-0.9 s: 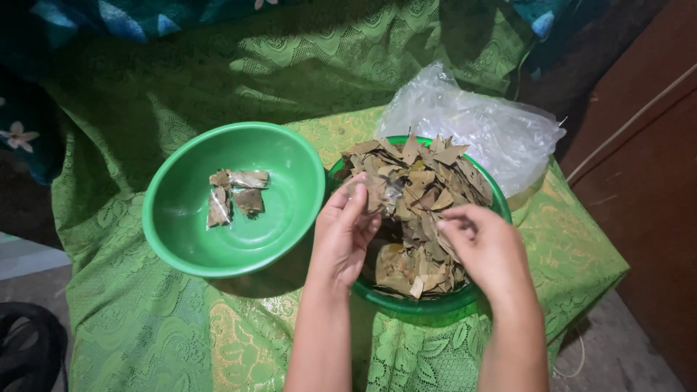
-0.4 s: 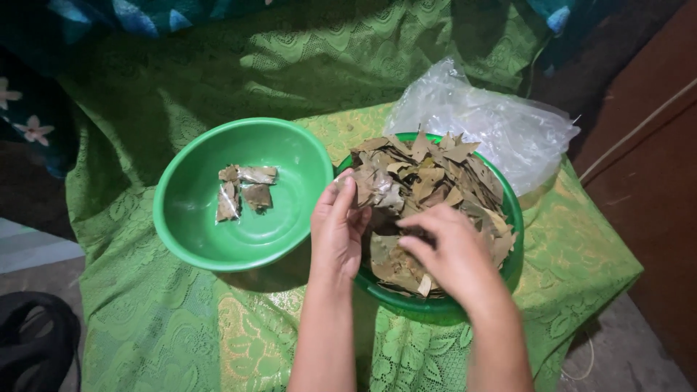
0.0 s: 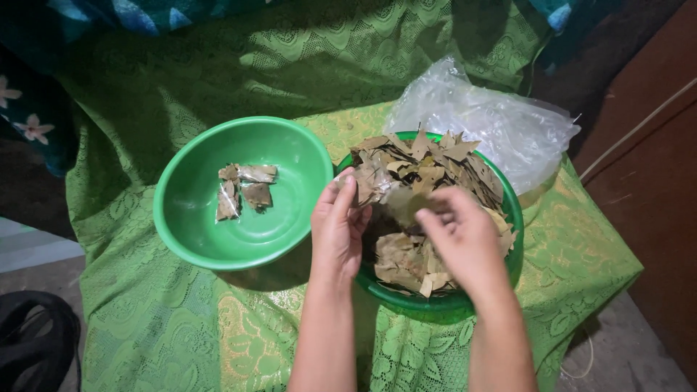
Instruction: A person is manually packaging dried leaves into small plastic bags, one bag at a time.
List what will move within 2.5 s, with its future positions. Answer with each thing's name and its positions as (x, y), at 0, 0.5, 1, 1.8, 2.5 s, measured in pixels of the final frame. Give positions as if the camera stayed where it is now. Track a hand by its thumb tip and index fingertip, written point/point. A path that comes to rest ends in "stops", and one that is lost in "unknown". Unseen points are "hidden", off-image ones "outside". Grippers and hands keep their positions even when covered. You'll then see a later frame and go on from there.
small clear plastic bag of leaves: (375, 184) (385, 189) (396, 189) (417, 209) (415, 207)
olive-green dried leaf: (408, 206) (434, 196) (453, 190) (442, 205) (449, 209)
left hand: (352, 178)/(350, 171) (371, 180)/(368, 170) (380, 183)/(377, 173) (407, 202)/(406, 183) (408, 199)/(406, 179)
right hand: (419, 221)/(422, 206) (453, 200)/(452, 189) (466, 198)/(468, 184) (450, 208)/(455, 198) (463, 205)/(476, 197)

